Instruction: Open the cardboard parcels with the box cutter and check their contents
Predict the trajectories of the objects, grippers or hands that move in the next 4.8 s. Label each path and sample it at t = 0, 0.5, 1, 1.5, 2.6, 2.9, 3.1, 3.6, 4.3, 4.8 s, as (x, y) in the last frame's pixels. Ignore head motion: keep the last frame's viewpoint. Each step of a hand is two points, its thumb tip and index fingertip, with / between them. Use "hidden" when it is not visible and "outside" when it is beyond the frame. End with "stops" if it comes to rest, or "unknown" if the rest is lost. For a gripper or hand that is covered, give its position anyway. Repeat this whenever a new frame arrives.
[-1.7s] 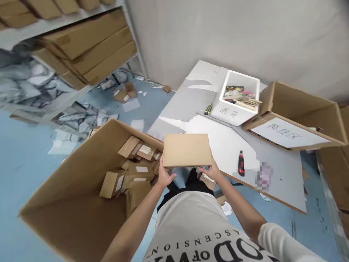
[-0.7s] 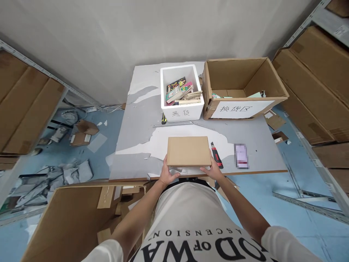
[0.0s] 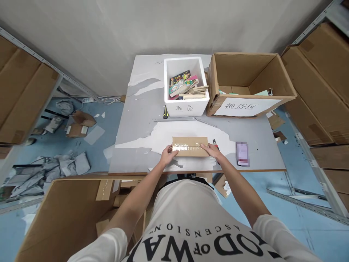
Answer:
left hand: (179, 150)/(175, 146) (178, 152)/(174, 148) (180, 159)/(174, 149) (177, 156)/(172, 149) (179, 159)/(175, 146) (179, 159)/(174, 146) (179, 156)/(175, 148) (179, 165)/(176, 150) (176, 157)/(175, 146) (177, 156)/(177, 151)
right hand: (201, 146)/(201, 145) (208, 154)/(206, 148) (204, 159)/(204, 153) (206, 154)/(205, 152) (204, 159)/(205, 149) (205, 158)/(206, 148) (207, 156)/(207, 148) (209, 162)/(207, 151) (207, 154)/(206, 147) (205, 155)/(205, 147)

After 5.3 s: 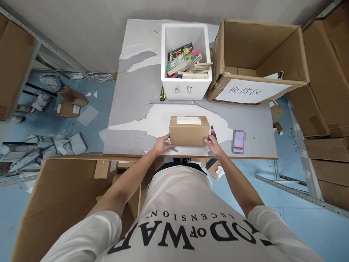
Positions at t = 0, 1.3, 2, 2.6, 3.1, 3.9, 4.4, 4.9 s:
red and black box cutter: (214, 135) (214, 135) (214, 135) (214, 136) (204, 122) (176, 131) (213, 134) (228, 138)
left hand: (174, 147)/(173, 134) (174, 146)/(172, 138) (172, 139)/(171, 143) (178, 138)/(173, 139) (178, 138)/(171, 133) (177, 136)/(172, 130) (177, 136)/(172, 131) (179, 136)/(169, 126)
right hand: (203, 141)/(203, 135) (201, 146)/(201, 136) (205, 140)/(205, 143) (209, 138)/(211, 136) (208, 131)/(207, 119) (191, 133)/(181, 131) (230, 137)/(213, 133) (227, 144)/(225, 134)

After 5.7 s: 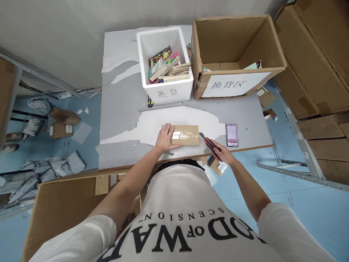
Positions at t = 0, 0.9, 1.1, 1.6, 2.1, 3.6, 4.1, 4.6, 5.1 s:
red and black box cutter: (211, 146) (203, 145) (202, 144) (193, 110) (195, 114) (198, 122) (202, 138) stops
left hand: (181, 147)/(176, 129) (163, 125)/(164, 124) (163, 127)/(164, 126) (172, 148)/(172, 146) (171, 146)/(170, 145) (164, 141)/(159, 127) (176, 144)/(169, 123) stops
right hand: (212, 148)/(210, 140) (205, 144)/(203, 142) (205, 143)/(204, 140) (193, 108)/(194, 110) (197, 113)/(196, 112) (202, 122)/(202, 122) (205, 141)/(206, 134) stops

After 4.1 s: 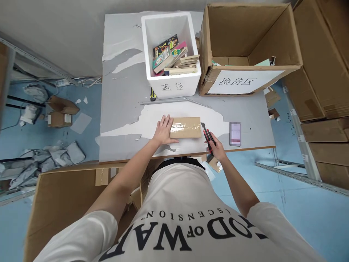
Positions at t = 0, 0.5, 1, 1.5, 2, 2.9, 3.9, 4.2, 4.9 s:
red and black box cutter: (208, 138) (208, 137) (207, 138) (212, 143) (210, 134) (214, 144) (207, 147) stops
left hand: (179, 141)/(173, 119) (180, 141)/(174, 119) (181, 141)/(173, 119) (181, 140)/(174, 119) (181, 140)/(173, 119) (181, 140)/(174, 119) (182, 145)/(180, 132) stops
right hand: (210, 140)/(211, 132) (210, 139)/(211, 131) (209, 140)/(210, 132) (214, 145)/(211, 137) (213, 137)/(212, 129) (216, 147)/(213, 139) (197, 131)/(197, 118) (188, 129)/(185, 120) (190, 110)/(194, 113)

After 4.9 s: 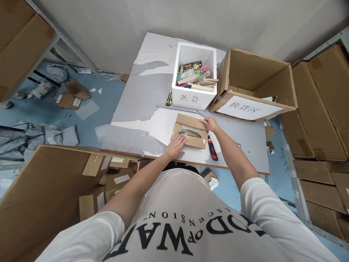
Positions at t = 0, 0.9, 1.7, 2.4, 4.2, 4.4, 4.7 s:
small brown cardboard parcel: (190, 132) (192, 131) (193, 131) (190, 135) (192, 134) (192, 134) (197, 128)
left hand: (184, 153)/(187, 138) (173, 142)/(180, 125) (187, 141)/(185, 140) (181, 148)/(174, 126) (186, 145)/(178, 128) (184, 137)/(178, 127) (188, 128)/(187, 121)
right hand: (201, 120)/(203, 124) (197, 146)/(194, 144) (198, 143)/(194, 144) (197, 148)/(208, 137) (190, 135)/(193, 135) unknown

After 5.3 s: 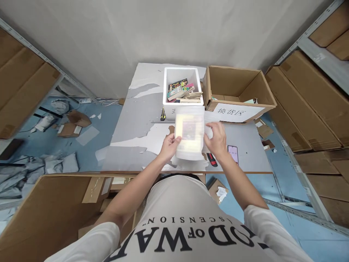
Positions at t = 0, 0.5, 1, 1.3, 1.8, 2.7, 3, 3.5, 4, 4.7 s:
small pink and yellow book: (189, 132) (188, 139) (192, 136) (188, 135) (188, 143) (187, 140) (189, 141) (189, 134) (192, 132) (192, 137)
translucent white foam sleeve: (189, 134) (188, 140) (142, 149) stops
left hand: (182, 137)/(183, 138) (174, 144)/(175, 144) (134, 154)/(133, 153) (167, 148)/(165, 144) (175, 153)/(175, 151) (180, 156)/(180, 157) (181, 156)/(180, 158) (178, 152)/(173, 146) (185, 149)/(185, 151) (183, 150)/(182, 151)
right hand: (204, 133)/(204, 124) (194, 150)/(193, 144) (197, 146)/(197, 142) (192, 145)/(192, 141) (203, 134)/(197, 129) (186, 123)/(186, 123) (190, 123)/(188, 123) (195, 118)/(192, 117) (198, 116)/(197, 117) (199, 125)/(195, 121)

